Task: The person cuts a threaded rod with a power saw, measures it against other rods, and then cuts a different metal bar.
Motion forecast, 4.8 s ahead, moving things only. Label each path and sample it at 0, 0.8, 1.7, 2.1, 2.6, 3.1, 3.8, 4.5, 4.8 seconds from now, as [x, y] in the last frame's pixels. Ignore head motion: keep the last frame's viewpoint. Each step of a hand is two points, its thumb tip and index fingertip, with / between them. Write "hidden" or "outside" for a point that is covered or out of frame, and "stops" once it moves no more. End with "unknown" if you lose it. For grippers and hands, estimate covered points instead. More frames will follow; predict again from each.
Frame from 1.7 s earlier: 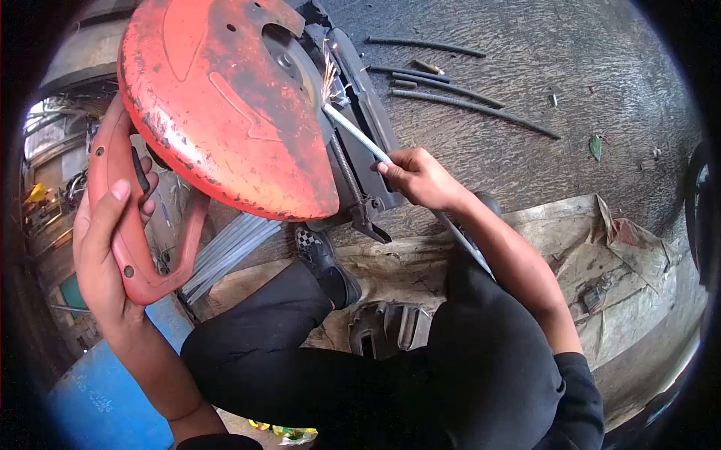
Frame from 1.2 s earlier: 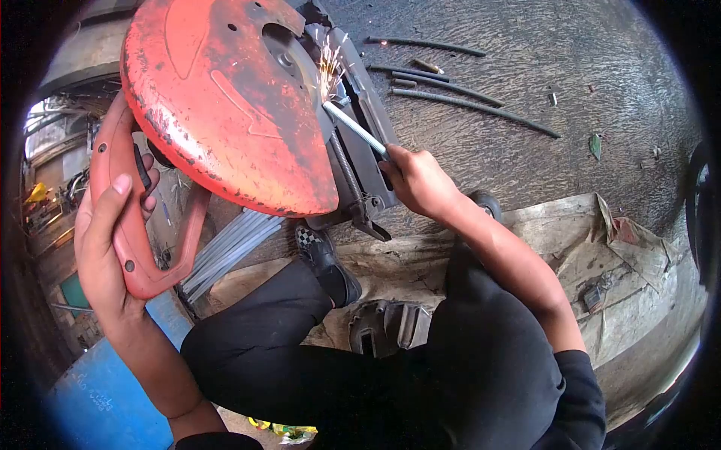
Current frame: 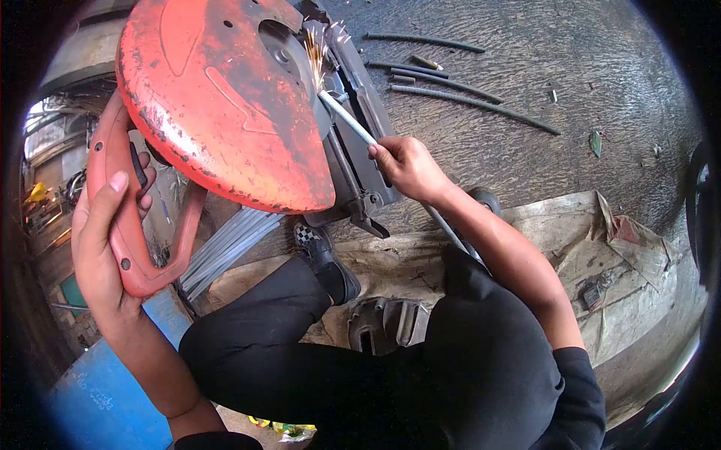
silver threaded rod: [408, 178] [424, 167] [426, 135] [449, 120] [451, 83] [423, 57] [418, 52] [418, 51] [428, 53]
left hand: [115, 175]/[120, 145] [128, 182]/[126, 153] [121, 177]/[125, 147] stops
right hand: [371, 148]/[377, 161] [399, 134]/[382, 146] [405, 135]/[406, 130] [429, 116]/[429, 119] [412, 76]/[434, 96] [375, 80]/[402, 68] [384, 70]/[400, 64] stops

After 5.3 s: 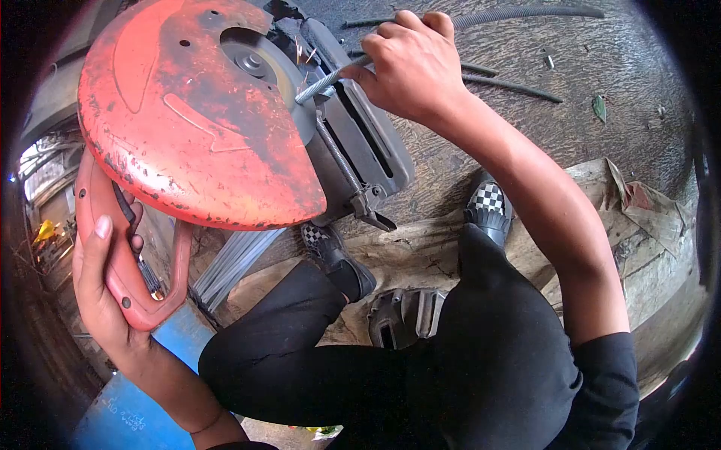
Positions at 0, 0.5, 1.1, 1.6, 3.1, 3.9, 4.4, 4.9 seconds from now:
silver threaded rod: [415, 40] [406, 30] [406, 31] [409, 27] [481, 145] [445, 108] [435, 99] [436, 91]
red chop saw: [203, 118] [201, 117] [201, 119] [202, 119] [183, 115] [189, 125] [198, 116] [201, 115]
right hand: [355, 71]/[381, 58] [354, 63]/[378, 51] [363, 61]/[376, 58] [365, 54]/[387, 47] [456, 103]/[477, 160] [396, 97]/[405, 108] [373, 99]/[388, 103] [379, 96]/[391, 94]

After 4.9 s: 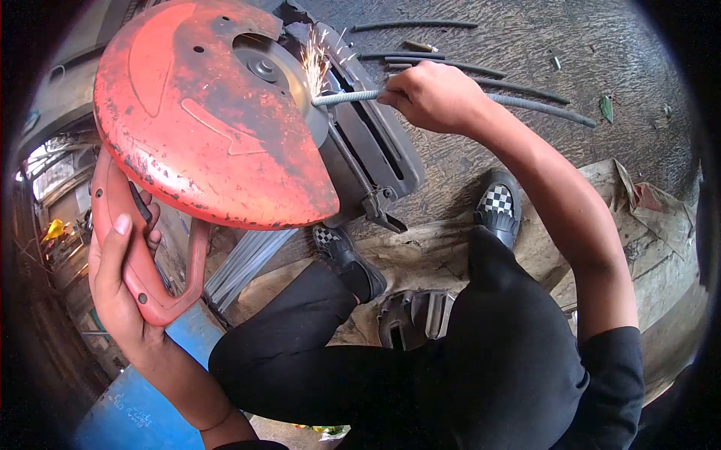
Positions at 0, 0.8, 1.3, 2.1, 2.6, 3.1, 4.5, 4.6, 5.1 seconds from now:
silver threaded rod: [444, 94] [430, 50] [420, 43] [426, 37] [420, 38] [432, 58] [439, 156] [435, 160] [428, 163]
right hand: [388, 99]/[401, 97] [390, 68]/[389, 59] [378, 70]/[376, 61] [385, 61]/[382, 54] [376, 66]/[373, 56] [389, 85]/[396, 79] [419, 144]/[415, 158] [409, 149]/[409, 160] [384, 142]/[397, 149]

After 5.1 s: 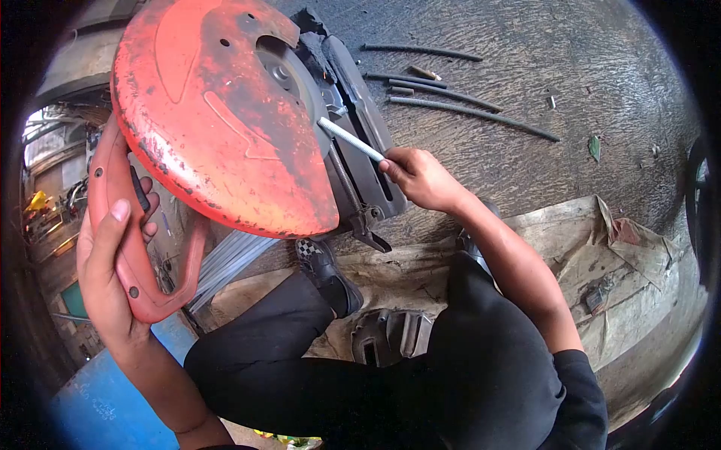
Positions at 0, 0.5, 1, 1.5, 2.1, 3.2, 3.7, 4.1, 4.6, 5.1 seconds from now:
silver threaded rod: [421, 188] [423, 184] [428, 176] [415, 180] [420, 175] [443, 126] [450, 116] [449, 142] [459, 179] [452, 144]
red chop saw: [226, 121] [229, 122] [229, 122] [228, 125] [228, 127] [229, 126] [230, 125] [228, 130] [215, 148] [218, 143]
right hand: [383, 163]/[393, 171] [387, 167]/[386, 158] [396, 160]/[387, 153] [385, 163]/[377, 143] [390, 151]/[392, 137] [388, 122]/[406, 126] [391, 118]/[409, 119] [421, 143]/[434, 148] [451, 164]/[447, 194] [413, 137]/[435, 148]

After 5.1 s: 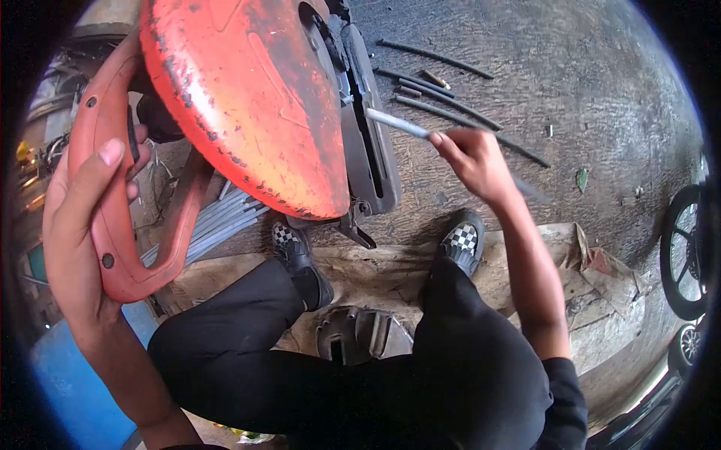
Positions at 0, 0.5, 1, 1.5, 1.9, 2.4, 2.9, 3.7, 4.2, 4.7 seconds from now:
silver threaded rod: [464, 152] [461, 95] [461, 88] [469, 82] [462, 88] [475, 107] hidden hidden hidden [476, 130]
red chop saw: [248, 92] [258, 82] [257, 82] [257, 80] [259, 79] [264, 70] [125, 157] [125, 157] [125, 157] [247, 51]
left hand: [104, 143]/[119, 119] [101, 141]/[108, 123] [96, 144]/[105, 127] [93, 146]/[105, 132] [88, 143]/[106, 129] [102, 139]/[117, 110] unknown
right hand: [430, 137]/[445, 153] [405, 102]/[433, 100] [405, 97]/[437, 97] [421, 93]/[446, 97] [405, 96]/[435, 94] [417, 127]/[444, 121] unknown

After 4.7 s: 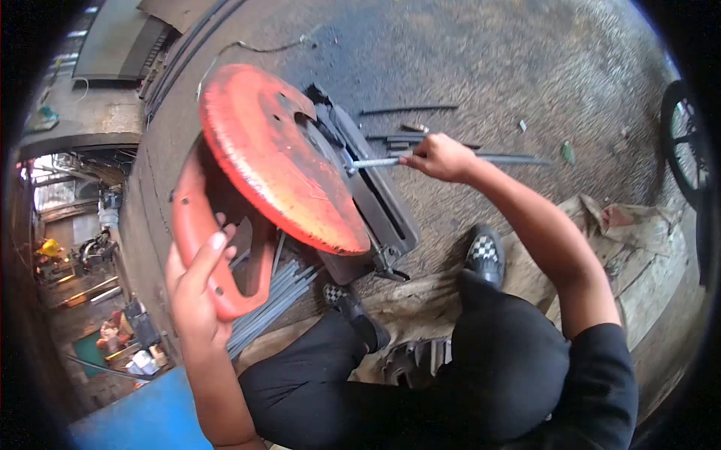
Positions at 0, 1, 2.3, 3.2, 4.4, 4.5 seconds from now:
silver threaded rod: [446, 160] [428, 150] [430, 143] [476, 207] [444, 164] [437, 152]
left hand: [215, 236]/[205, 211] [200, 233]/[199, 227] [200, 232]/[199, 226] [204, 232]/[199, 211] [213, 235]/[200, 214] [212, 233]/[199, 211]
right hand: [402, 162]/[423, 163] [391, 163]/[410, 159] [391, 163]/[405, 155] [456, 195]/[462, 222] [402, 171]/[420, 171] [394, 167]/[416, 164]

